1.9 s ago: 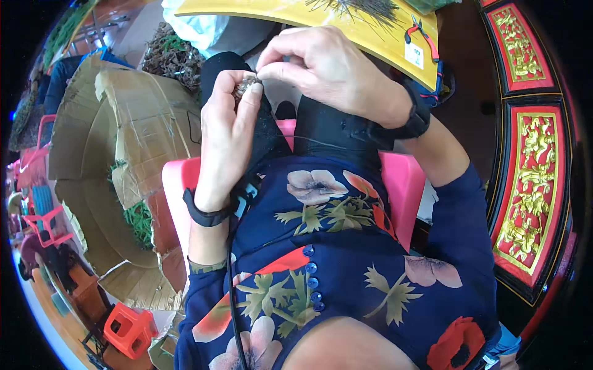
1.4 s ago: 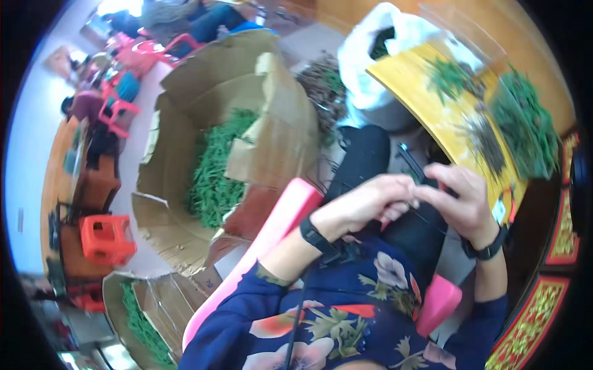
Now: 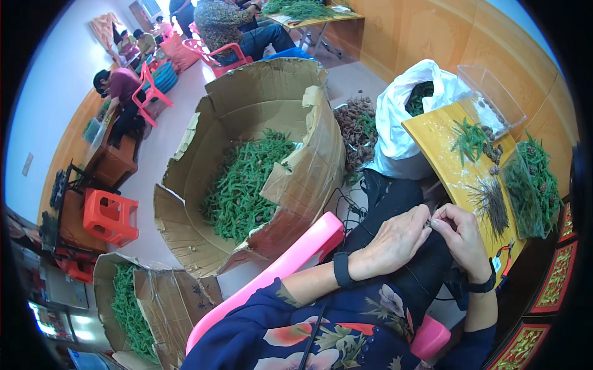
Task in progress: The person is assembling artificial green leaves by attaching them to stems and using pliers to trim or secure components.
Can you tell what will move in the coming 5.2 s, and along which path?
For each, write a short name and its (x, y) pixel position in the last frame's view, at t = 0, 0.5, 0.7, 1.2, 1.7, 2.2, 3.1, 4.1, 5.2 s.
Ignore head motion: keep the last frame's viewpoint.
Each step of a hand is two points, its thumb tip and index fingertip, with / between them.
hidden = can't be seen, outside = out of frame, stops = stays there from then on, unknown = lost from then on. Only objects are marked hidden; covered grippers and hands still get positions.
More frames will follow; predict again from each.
small pine cone on a wire: (428, 223) (438, 204) (446, 205) (439, 218) (433, 239) (440, 239) (438, 238) (447, 193) (438, 195)
green artificial fir sprig: hidden hidden hidden hidden hidden (446, 149) (440, 149) (442, 132) (435, 177)
left hand: (427, 229)/(423, 219) (443, 205)/(438, 193) (449, 208)/(445, 195) (436, 180)/(431, 170) (469, 150)/(465, 148) (461, 137)/(462, 128) (443, 138)/(440, 127) (429, 123)/(427, 113) (435, 170)/(437, 162)
right hand: (437, 222)/(437, 221) (448, 201)/(444, 200) (454, 202)/(449, 201) (453, 216)/(449, 212) (441, 236)/(437, 236) (448, 236)/(443, 235) (446, 234)/(440, 233) (456, 190)/(452, 188) (442, 186)/(443, 187)

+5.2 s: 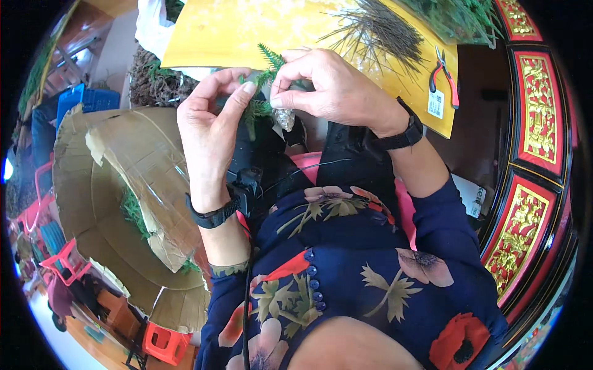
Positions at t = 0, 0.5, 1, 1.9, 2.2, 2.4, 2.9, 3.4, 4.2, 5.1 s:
small pine cone on a wire: (284, 117) (295, 106) (288, 106) (276, 105) (280, 105) (284, 114) (297, 122) (310, 130) (316, 128) (319, 135)
green artificial fir sprig: (260, 88) (263, 80) (269, 77) (269, 87) (276, 84) (286, 85) (301, 92) (318, 108) (323, 114) (325, 129)
left hand: (249, 88)/(243, 68) (242, 84)/(248, 71) (248, 83)/(255, 71) (236, 90)/(250, 77) (247, 88)/(260, 79) (265, 92)/(268, 84) (285, 96)/(282, 89) (299, 109)/(302, 102) (309, 115)/(313, 108) (314, 115)/(320, 115)
right hand: (280, 102)/(284, 94) (295, 84)/(300, 80) (290, 80)/(298, 79) (284, 110)/(280, 63) (284, 103)/(284, 58) (288, 106)/(291, 60) (300, 110)/(297, 80) (309, 106)/(303, 105) (317, 102)/(315, 103) (331, 105)/(323, 102)

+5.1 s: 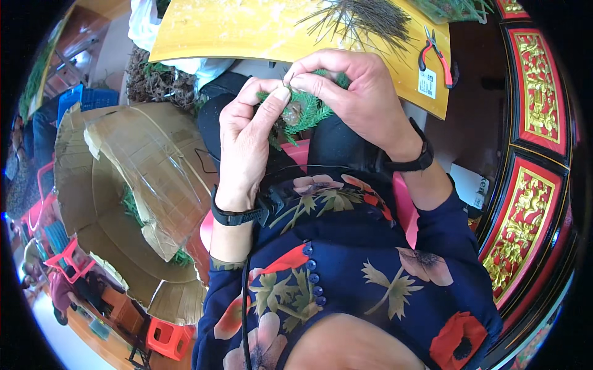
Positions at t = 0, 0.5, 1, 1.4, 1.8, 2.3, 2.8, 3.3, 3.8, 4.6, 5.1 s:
small pine cone on a wire: (292, 114) (285, 123) hidden hidden hidden (293, 125) (282, 135) (276, 131) (271, 127) hidden hidden
green artificial fir sprig: (301, 108) (295, 118) (289, 100) (286, 108) (303, 104) (311, 114) (302, 136) (287, 159) (293, 128) (284, 154) (275, 97)
red and black needle-nose pliers: (433, 53) (433, 53) (433, 53) (433, 53) (431, 44) (439, 53) (342, 93) (324, 100) (332, 94) (325, 93) (330, 75)
left hand: (285, 94)/(293, 93) (283, 104)/(286, 101) (275, 97)/(276, 89) (271, 97)/(273, 97) (288, 100)/(288, 99) (291, 101)/(295, 99) (283, 109)/(289, 106) (269, 119)/(293, 116) (275, 98)/(280, 93) (263, 116)/(284, 119) (269, 91)/(268, 85)
right hand: (302, 82)/(295, 80) (292, 71)/(284, 67) (322, 77)/(323, 69) (418, 64)/(440, 54) (404, 48)/(425, 51) (426, 56)/(442, 53) (351, 101)/(332, 72) (342, 109)/(308, 88) (345, 108)/(323, 91) (334, 93)/(311, 75) (340, 98)/(332, 78)

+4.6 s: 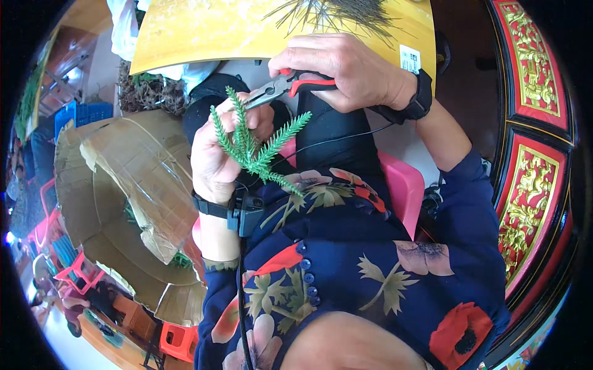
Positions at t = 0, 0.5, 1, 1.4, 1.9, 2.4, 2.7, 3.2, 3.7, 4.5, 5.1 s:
small pine cone on a wire: hidden hidden hidden (247, 130) hidden hidden hidden hidden (225, 158) hidden hidden
green artificial fir sprig: (256, 151) (248, 95) (261, 107) (270, 132) (258, 103) (253, 134) (249, 165) (241, 162) (242, 160) (233, 154) (238, 152)
red and black needle-nose pliers: (287, 84) (294, 65) (291, 79) (290, 80) (284, 85) (284, 159) (282, 209) (266, 201) (237, 172) (250, 176) (256, 173)
left hand: (230, 116)/(253, 116) (242, 90)/(240, 84) (241, 90)/(243, 85) (256, 97)/(262, 85) (244, 96)/(243, 90) (240, 127)/(237, 121) (232, 160)/(231, 151) (228, 158)/(227, 146) (223, 141)/(226, 130) (228, 154)/(220, 134) (234, 153)/(228, 131)
right hand: (307, 84)/(279, 68) (315, 88)/(306, 69) (316, 89)/(303, 68) (308, 82)/(290, 65) (300, 108)/(303, 100) (294, 155)/(301, 131) (293, 180)/(300, 159) (281, 175)/(289, 158) (277, 125)/(276, 117) (292, 165)/(287, 145) (292, 163)/(295, 145)

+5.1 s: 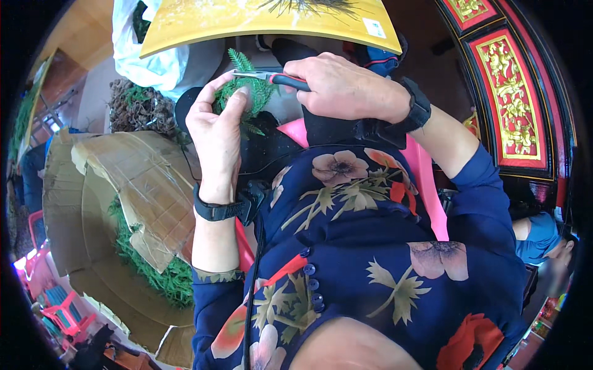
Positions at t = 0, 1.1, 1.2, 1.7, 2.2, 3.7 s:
green artificial fir sprig: (248, 92) (250, 99) (250, 99) (249, 88) (260, 4) hidden
red and black needle-nose pliers: (275, 79) (275, 76) (274, 75) (279, 71) outside (371, 11)
left hand: (246, 89)/(238, 75) (243, 91)/(237, 78) (242, 92)/(239, 79) (243, 87)/(237, 70) (247, 89)/(221, 68) (252, 84)/(236, 64)
right hand: (303, 93)/(301, 86) (303, 85)/(299, 76) (306, 86)/(301, 75) (308, 85)/(300, 73) (316, 12)/(316, 9) outside

